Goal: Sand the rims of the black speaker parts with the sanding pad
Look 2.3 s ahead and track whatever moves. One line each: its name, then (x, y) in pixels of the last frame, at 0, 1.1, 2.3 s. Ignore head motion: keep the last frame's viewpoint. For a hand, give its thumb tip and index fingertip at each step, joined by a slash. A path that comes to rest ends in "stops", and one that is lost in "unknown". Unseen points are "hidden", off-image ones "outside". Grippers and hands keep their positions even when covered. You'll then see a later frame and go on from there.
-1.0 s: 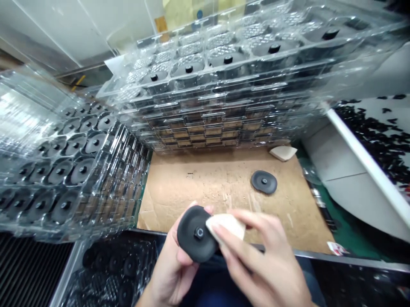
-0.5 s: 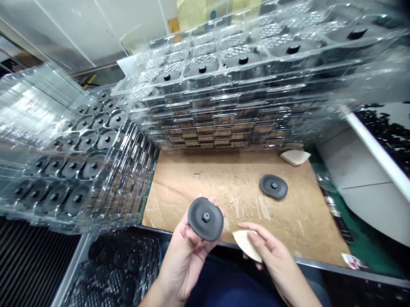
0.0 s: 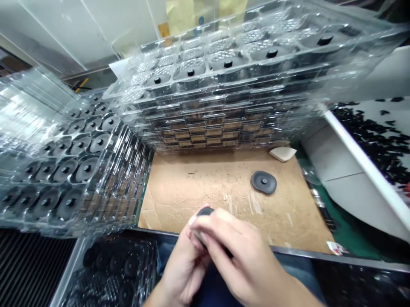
cream wedge-shaped sanding pad: (200, 237) (238, 233) (236, 249)
black oval speaker part: (204, 218) (207, 238) (198, 234)
left hand: (202, 224)/(204, 207) (204, 249)/(207, 211) (194, 252)/(191, 208)
right hand: (215, 234)/(196, 230) (243, 226)/(235, 221) (236, 236)/(225, 234)

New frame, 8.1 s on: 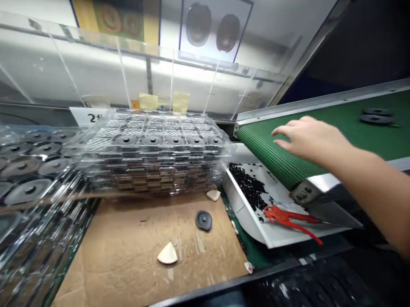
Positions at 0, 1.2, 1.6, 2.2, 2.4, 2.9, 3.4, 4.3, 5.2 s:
cream wedge-shaped sanding pad: (168, 254) (168, 254) (161, 270) (140, 270) (147, 298) (170, 264) (148, 260) (191, 256) (149, 272)
black oval speaker part: hidden (161, 282) (125, 267) (138, 265) (141, 272) (160, 281) (160, 290) (152, 269) (158, 258)
right hand: (279, 131)/(274, 136) (173, 278)/(169, 249) (162, 273)/(157, 268) (143, 271)/(127, 268) (150, 292)/(132, 291) (179, 268)/(166, 261) (165, 262)/(150, 269) (192, 256)/(188, 247) (165, 268)/(150, 262)

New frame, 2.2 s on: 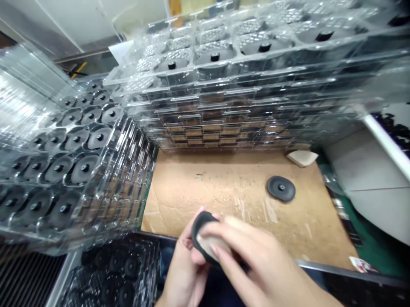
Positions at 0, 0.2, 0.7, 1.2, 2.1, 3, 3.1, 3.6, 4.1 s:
cream wedge-shaped sanding pad: (210, 245) (224, 281) (259, 262) (225, 249) (258, 224) (227, 263) (234, 277) (283, 282) (333, 247)
black oval speaker part: (204, 234) (211, 245) (244, 278) (246, 291) (219, 237) (230, 235) (227, 244) (244, 257) (251, 260)
left hand: (210, 242)/(206, 216) (216, 250)/(210, 216) (236, 304)/(236, 238) (226, 293)/(245, 255) (205, 237)/(212, 213) (235, 258)/(230, 229) (234, 258)/(227, 227) (244, 274)/(234, 224) (258, 278)/(240, 224)
right hand: (213, 247)/(194, 238) (226, 273)/(204, 267) (280, 278)/(253, 257) (260, 269)/(231, 265) (261, 225)/(254, 213) (253, 268)/(226, 249) (252, 272)/(226, 258) (286, 280)/(268, 272) (311, 251)/(297, 226)

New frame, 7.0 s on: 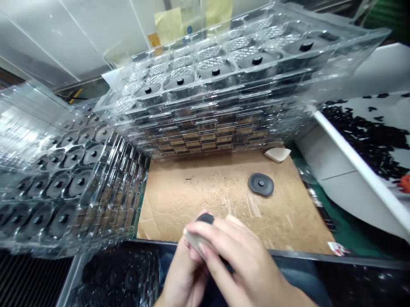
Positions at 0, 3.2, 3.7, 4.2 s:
cream wedge-shaped sanding pad: (195, 242) (188, 284) (238, 209) (218, 219)
black oval speaker part: (204, 223) hidden (205, 239) (211, 235)
right hand: (217, 239)/(197, 229) (212, 281)/(195, 284) (234, 210)/(223, 206) (232, 222)/(219, 208)

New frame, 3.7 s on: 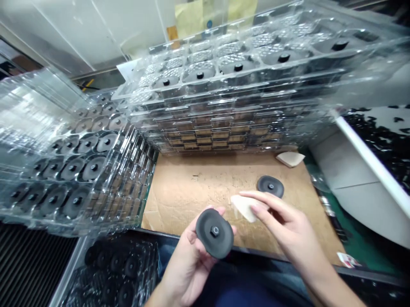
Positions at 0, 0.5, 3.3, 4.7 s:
cream wedge-shaped sanding pad: (247, 207) (229, 215) (302, 274) (202, 245)
black oval speaker part: (215, 233) (220, 230) (231, 257) hidden
left hand: (207, 242)/(213, 210) (210, 229)/(214, 209) (233, 284)/(221, 223) unknown
right hand: (243, 208)/(232, 204) (244, 219)/(230, 204) (293, 276)/(273, 251) (229, 254)/(204, 241)

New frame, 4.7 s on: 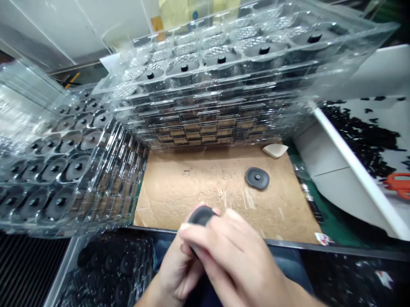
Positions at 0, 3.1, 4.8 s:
cream wedge-shaped sanding pad: (188, 234) (221, 207) (221, 207)
right hand: (213, 240)/(190, 229) (333, 201)/(302, 194) (243, 212)/(240, 195)

